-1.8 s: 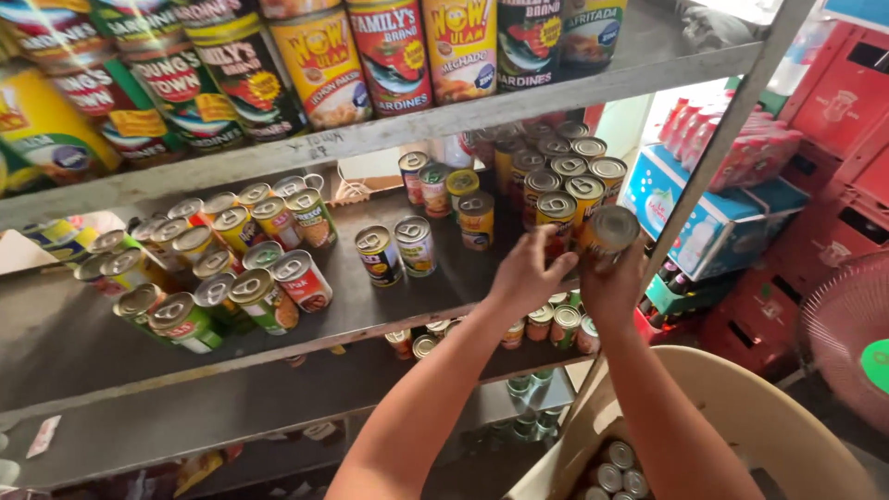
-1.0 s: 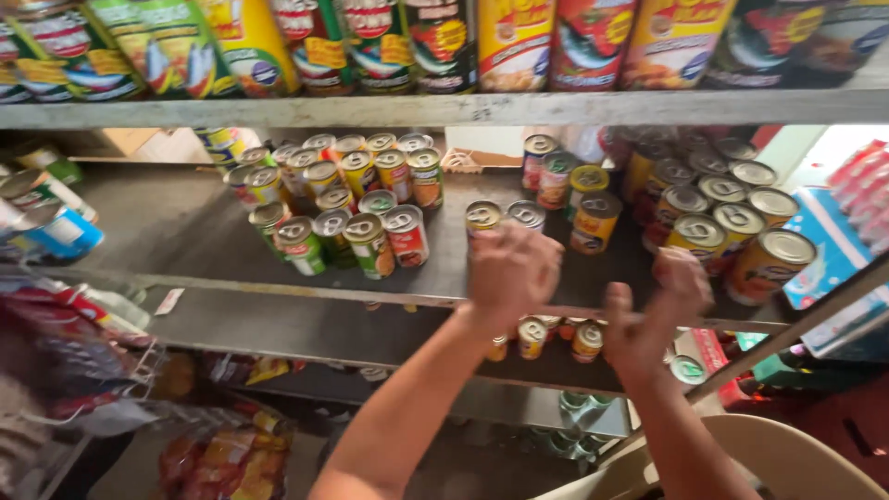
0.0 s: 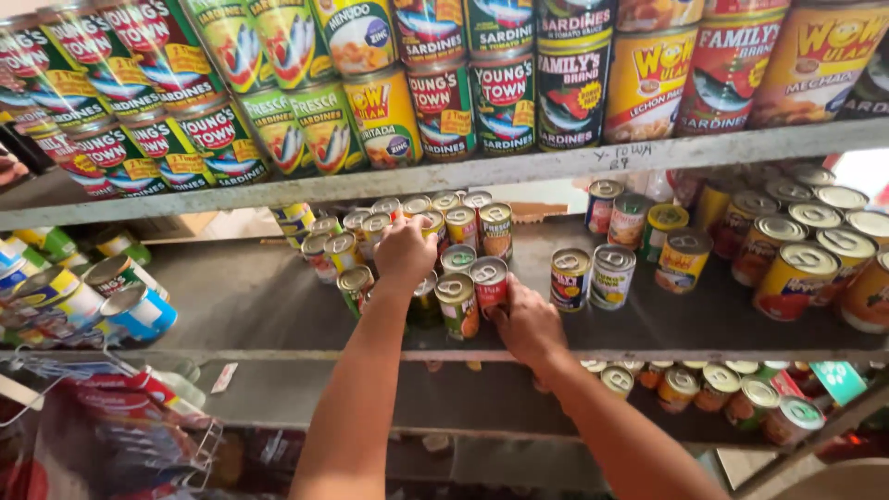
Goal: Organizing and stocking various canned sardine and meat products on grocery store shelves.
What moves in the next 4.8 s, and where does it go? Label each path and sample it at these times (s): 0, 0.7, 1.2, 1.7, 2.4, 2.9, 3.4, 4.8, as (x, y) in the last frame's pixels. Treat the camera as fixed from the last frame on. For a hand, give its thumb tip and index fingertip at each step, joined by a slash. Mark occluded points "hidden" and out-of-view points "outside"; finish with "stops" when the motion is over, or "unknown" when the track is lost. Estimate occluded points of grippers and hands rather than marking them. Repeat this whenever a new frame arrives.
yellow and red Argentina can: (795, 282) (795, 282) (795, 282) (795, 282) (791, 268) stops
yellow and red Argentina can: (429, 229) (428, 221) (535, 303) (704, 326) (853, 293) (852, 287) (843, 293) (843, 293)
left hand: (437, 235)/(428, 223) (434, 230)/(426, 224) (521, 328)/(522, 317) (712, 342)/(692, 293) (830, 287)/(794, 270) (808, 287)/(786, 270) (594, 288)/(590, 283) (382, 246)/(376, 229)
right hand: (490, 308)/(513, 273) (492, 308)/(513, 268) (514, 329)/(546, 283) (694, 350)/(743, 314) (853, 311)/outside (839, 306)/outside (591, 300)/(594, 269) (444, 283)/(428, 263)

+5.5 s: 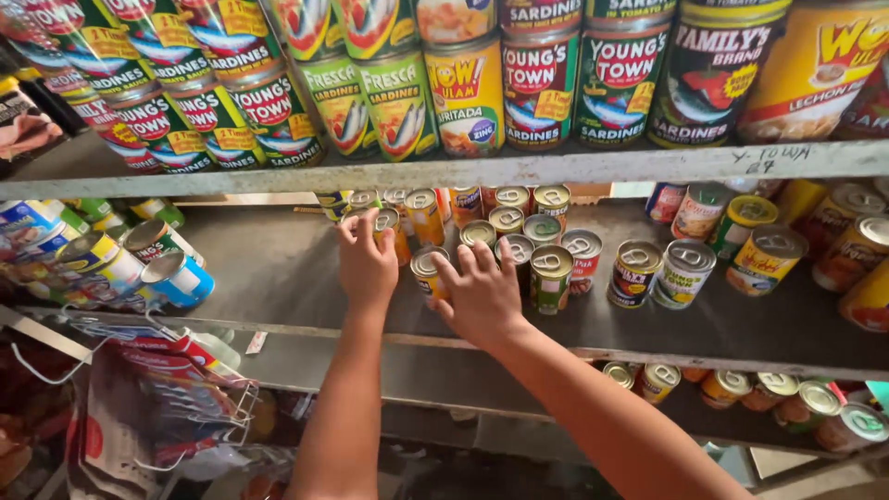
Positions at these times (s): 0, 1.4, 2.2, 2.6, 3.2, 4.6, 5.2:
slim orange-yellow meat can: (390, 237) (658, 323) outside outside outside hidden hidden
slim orange Argentina can: (432, 276) (710, 306) outside outside outside (817, 275) (796, 261)
yellow Wow Ulam can: (763, 261) (763, 261) (763, 261) (763, 261) (774, 250) (673, 256) (667, 252)
left hand: (389, 229)/(374, 212) (641, 300)/(626, 278) outside outside (812, 270)/(814, 228) (791, 303)/(782, 278) (588, 272)/(588, 268)
right hand: (432, 303)/(436, 252) (715, 317)/(745, 282) outside outside outside (813, 306)/(879, 241) (683, 287)/(707, 248)

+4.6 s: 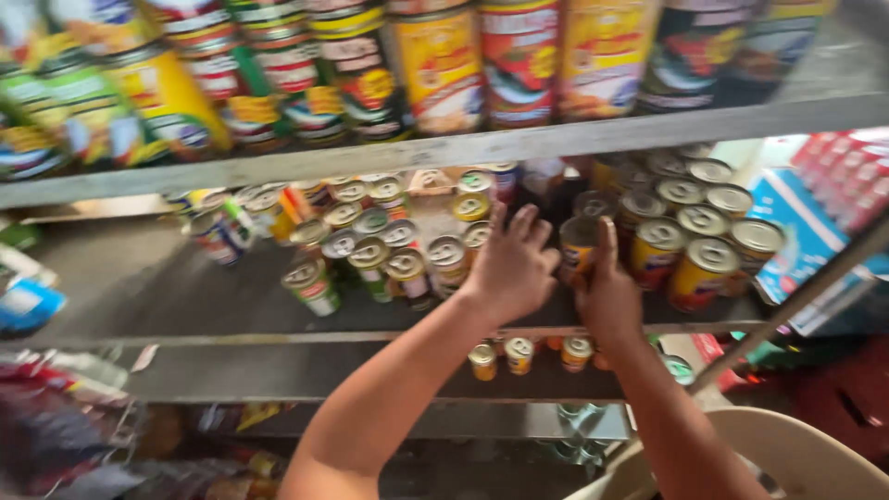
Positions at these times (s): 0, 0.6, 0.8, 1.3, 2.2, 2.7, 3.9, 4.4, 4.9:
slim orange Argentina can: (581, 250) (564, 239) (564, 239) (564, 239) (564, 239) (564, 239) (564, 239) hidden hidden
slim yellow meat can: hidden (229, 221) (229, 221) (209, 229) (231, 238) (149, 258) (549, 261) (557, 242) (555, 218)
slim orange Argentina can: hidden hidden hidden (236, 207) (257, 196) (236, 196) (604, 261) (594, 229) (584, 204)
left hand: (545, 280)/(541, 257) (331, 276)/(327, 273) (196, 252)/(196, 246) (228, 244)/(185, 220) (247, 252)/(212, 222) (176, 252)/(133, 245) (565, 268)/(531, 225) (564, 270)/(540, 207) (561, 243)/(534, 185)
right hand: (578, 278)/(612, 217) (438, 278)/(446, 240) (365, 276)/(363, 245) (256, 206)/(249, 190) (261, 203)/(241, 183) (230, 192)/(236, 173) (618, 299)/(608, 250) (578, 285)/(604, 230) (573, 258)/(577, 206)

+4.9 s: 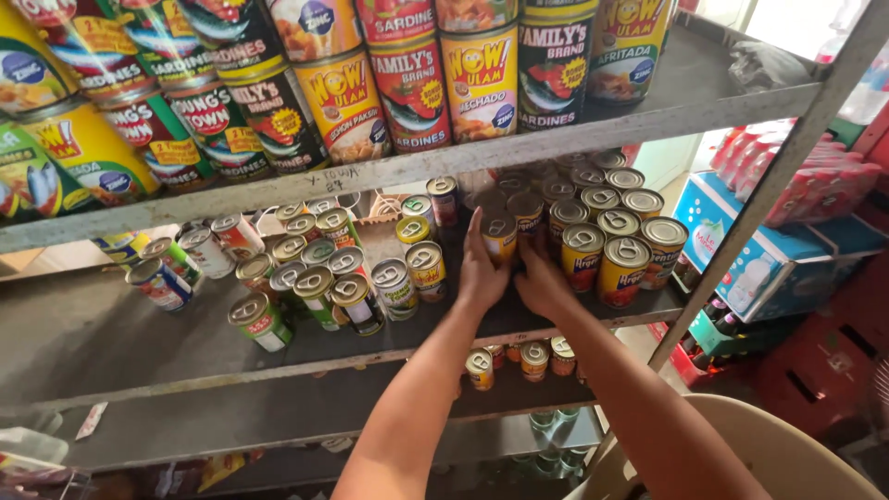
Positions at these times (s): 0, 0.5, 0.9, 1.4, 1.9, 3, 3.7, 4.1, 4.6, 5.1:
slim yellow meat can: (499, 237) (485, 210) (485, 210) (487, 211) (481, 214) (530, 236) stops
slim orange Argentina can: (526, 222) (525, 248) (530, 237) (530, 237) (523, 231) (546, 263) stops
black Family's sardines can: (357, 304) (357, 304) (357, 304) (357, 304) (357, 304) (357, 304) (345, 309) (337, 320) (319, 326) (319, 326)
white Young's Town can: (394, 289) (394, 289) (394, 289) (394, 289) (394, 289) (394, 289) (377, 299) (374, 300) (360, 308) (360, 308)
yellow Wow Ulam can: (426, 271) (426, 271) (426, 271) (426, 271) (426, 271) (426, 271) (405, 277) (373, 265) stops
left hand: (506, 261)/(475, 208) (512, 274)/(507, 236) (489, 241)/(458, 213) (504, 241)/(469, 222) (501, 230)/(466, 214) (499, 302)/(497, 291) (333, 332)/(303, 289) (314, 346)/(285, 295) (321, 334)/(287, 305) (311, 365)/(301, 374)
right hand: (520, 274)/(519, 224) (513, 295)/(528, 247) (515, 300)/(521, 258) (508, 306)/(526, 250) (510, 299)/(525, 254) (509, 294)/(510, 283) (371, 324)/(400, 258) (353, 335)/(382, 259) (349, 341)/(386, 252) (358, 332)/(391, 276)

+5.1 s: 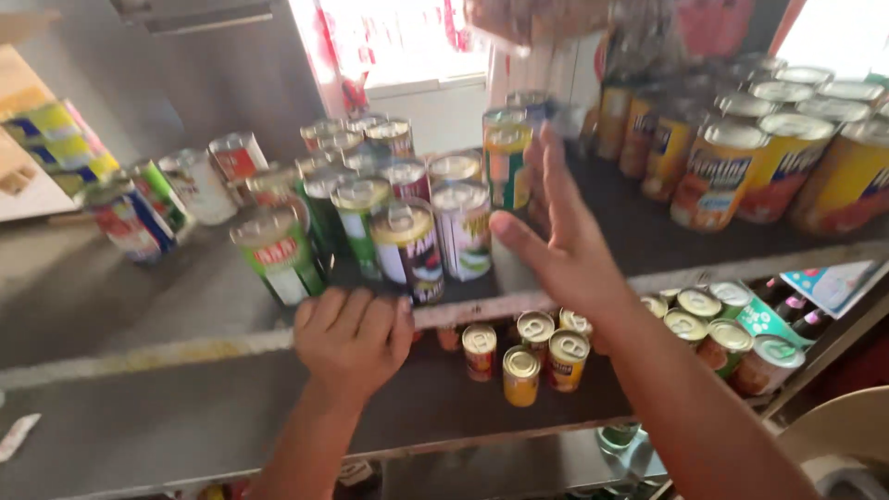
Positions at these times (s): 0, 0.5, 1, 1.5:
small red can: (479, 353) (479, 353) (479, 353) (475, 371)
left hand: (403, 297)/(386, 311) (405, 332)/(389, 337) (462, 386)/(461, 371) (485, 415)/(470, 390)
right hand: (500, 227)/(555, 135) (477, 279)/(506, 235) (495, 412)/(504, 384) (506, 442)/(515, 425)

